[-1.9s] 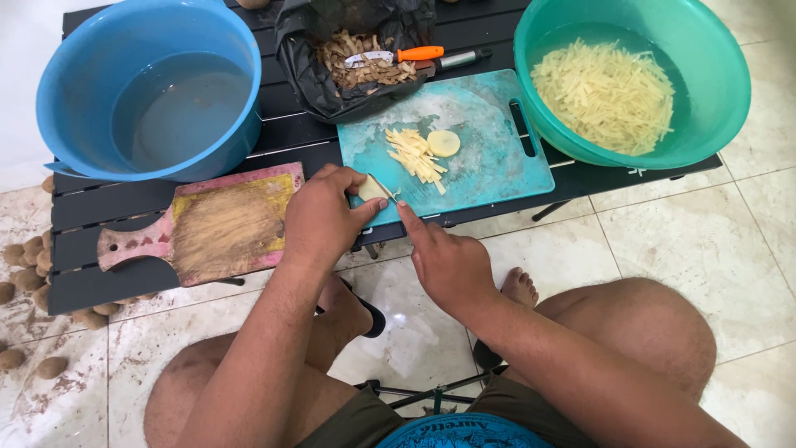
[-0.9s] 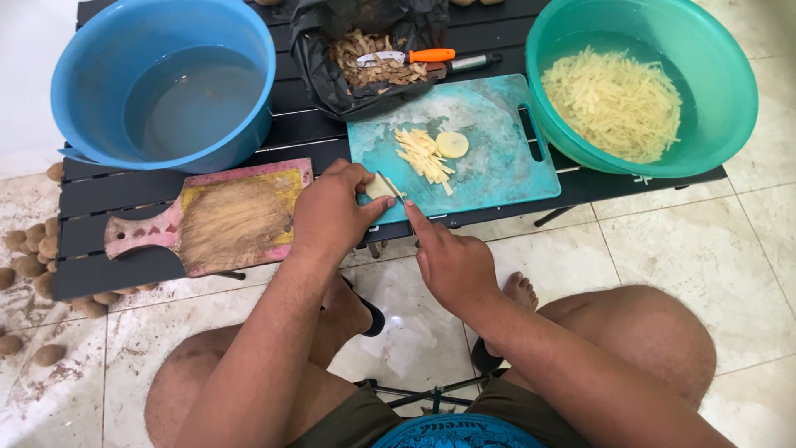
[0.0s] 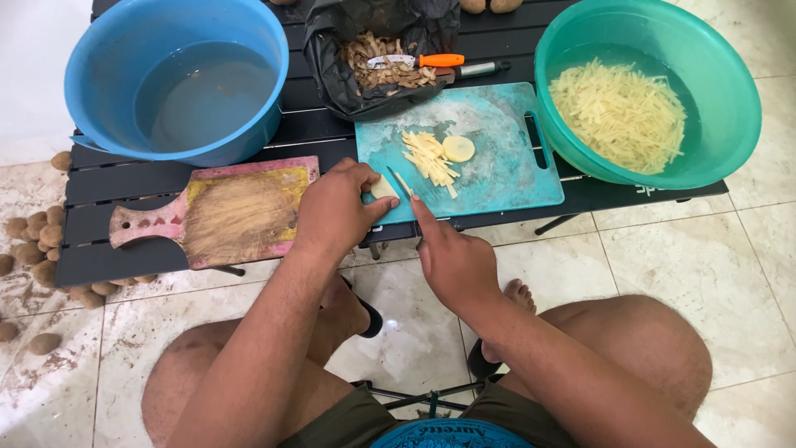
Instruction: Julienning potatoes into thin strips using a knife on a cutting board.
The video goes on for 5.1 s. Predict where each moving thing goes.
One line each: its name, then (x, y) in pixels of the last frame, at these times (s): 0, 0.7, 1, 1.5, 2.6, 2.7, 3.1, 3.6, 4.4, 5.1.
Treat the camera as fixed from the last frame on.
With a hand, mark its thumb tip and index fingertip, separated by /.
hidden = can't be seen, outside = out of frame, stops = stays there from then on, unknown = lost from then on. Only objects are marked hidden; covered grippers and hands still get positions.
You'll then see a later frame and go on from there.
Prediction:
small knife with orange handle: (408, 194) (399, 193) (406, 191) (407, 203) (412, 193) (408, 195) (405, 204) (410, 188) (447, 185) (458, 182)
left hand: (390, 203)/(376, 182) (389, 203)/(377, 183) (388, 202)/(376, 181) (387, 203)/(376, 183) (385, 202)/(374, 183) (384, 204)/(375, 183) (384, 204)/(375, 183) (385, 203)/(374, 184) (412, 202)/(410, 193) (428, 198)/(432, 178)
right hand: (432, 240)/(415, 201) (419, 239)/(402, 198) (426, 236)/(412, 197) (430, 246)/(412, 207) (435, 238)/(419, 199) (435, 243)/(415, 201) (429, 247)/(411, 207) (430, 233)/(417, 193) (464, 211)/(452, 183) (471, 203)/(457, 174)

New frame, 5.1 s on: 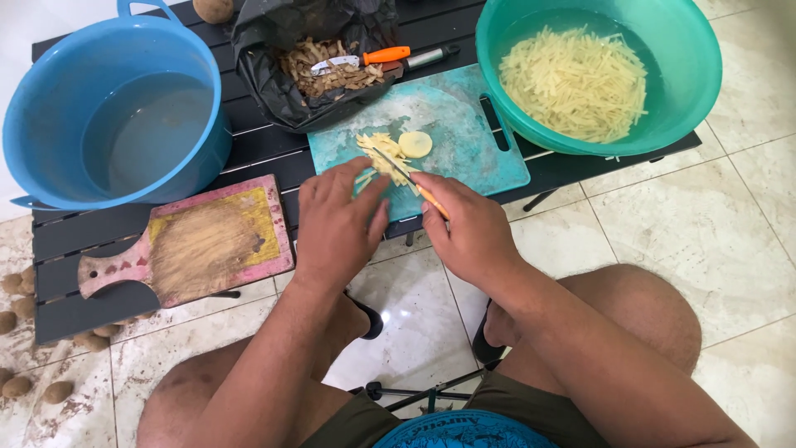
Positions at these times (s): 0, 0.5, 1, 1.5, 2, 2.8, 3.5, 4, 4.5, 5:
small knife with orange handle: (410, 180) (412, 192) (407, 190) (407, 196) (405, 185) (368, 212) (363, 208) (364, 203) (371, 197) (368, 210)
left hand: (386, 200)/(387, 180) (380, 198)/(376, 165) (382, 196)/(384, 181) (378, 194)/(382, 183) (361, 203)/(347, 162) (355, 212)/(339, 191) stops
right hand: (427, 200)/(408, 173) (426, 208)/(408, 183) (426, 215)/(407, 191) (422, 220)/(404, 196) (433, 220)/(411, 181) (402, 255)/(374, 215) (394, 254)/(369, 215) (395, 245)/(371, 205) (403, 240)/(375, 201) (400, 250)/(371, 213)

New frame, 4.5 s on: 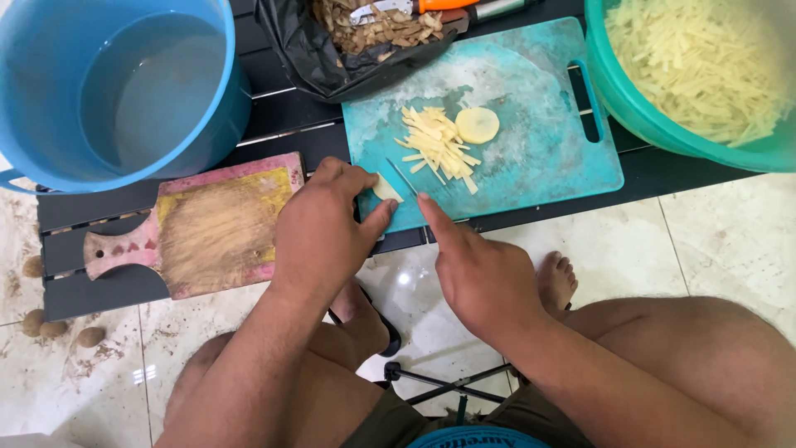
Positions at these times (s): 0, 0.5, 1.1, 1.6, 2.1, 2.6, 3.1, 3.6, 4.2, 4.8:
small knife with orange handle: (414, 192) (409, 207) (399, 196) (410, 205) (404, 196) (413, 200) (428, 184) (425, 198) stops
left hand: (387, 205)/(372, 183) (388, 202)/(374, 182) (385, 203)/(374, 181) (383, 199)/(373, 180) (381, 198)/(376, 180) (382, 195)/(376, 181) (377, 189)/(373, 173) (381, 188)/(373, 171) (380, 187)/(373, 161) (380, 188)/(366, 156)
right hand: (450, 247)/(420, 198) (443, 258)/(413, 212) (434, 248)/(404, 202) (444, 255)/(417, 211) (447, 248)/(412, 202) (448, 251)/(420, 205) (466, 237)/(436, 189) (466, 246)/(432, 206) (475, 259)/(440, 206) (473, 260)/(443, 205)

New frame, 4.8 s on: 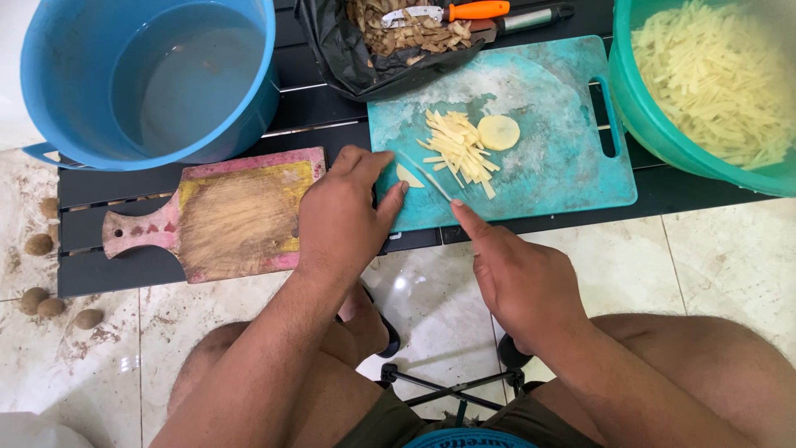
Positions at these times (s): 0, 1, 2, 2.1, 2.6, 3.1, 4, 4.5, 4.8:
small knife with orange handle: (446, 197) (424, 184) (443, 198) (442, 194) (433, 195) (425, 187) (431, 186) (430, 196) (424, 191)
left hand: (401, 186)/(389, 153) (400, 186)/(397, 172) (402, 187)/(397, 169) (405, 186)/(397, 172) stops
right hand: (487, 262)/(462, 206) (461, 246)/(437, 192) (479, 254)/(455, 200) (479, 256)/(456, 199) (466, 256)/(445, 200) (457, 241)/(434, 194) (463, 239)/(438, 190) (462, 249)/(438, 205) (455, 243)/(432, 200)

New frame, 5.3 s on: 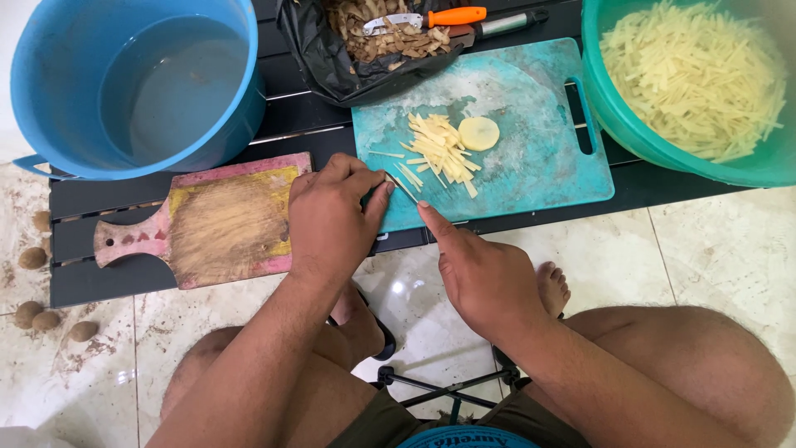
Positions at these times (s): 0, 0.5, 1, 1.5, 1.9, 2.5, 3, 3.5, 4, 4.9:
small knife with orange handle: (415, 200) (415, 191) (414, 201) (416, 199) (412, 201) (427, 192) (442, 205) (449, 201) (464, 205) (477, 224)
left hand: (389, 184)/(384, 178) (388, 184)/(383, 180) (385, 185)/(382, 178) (385, 187)/(382, 179) (384, 187)/(380, 178) (388, 189)/(386, 180) (389, 187)/(399, 178) (398, 197)/(407, 189) (407, 201)/(415, 179) (477, 149)/(472, 117)
right hand: (449, 252)/(422, 208) (442, 242)/(421, 196) (445, 250)/(420, 209) (449, 249)/(423, 206) (445, 247)/(419, 207) (458, 237)/(435, 190) (467, 235)/(437, 195) (472, 223)/(443, 185) (472, 221)/(455, 193) (497, 243)/(472, 215)

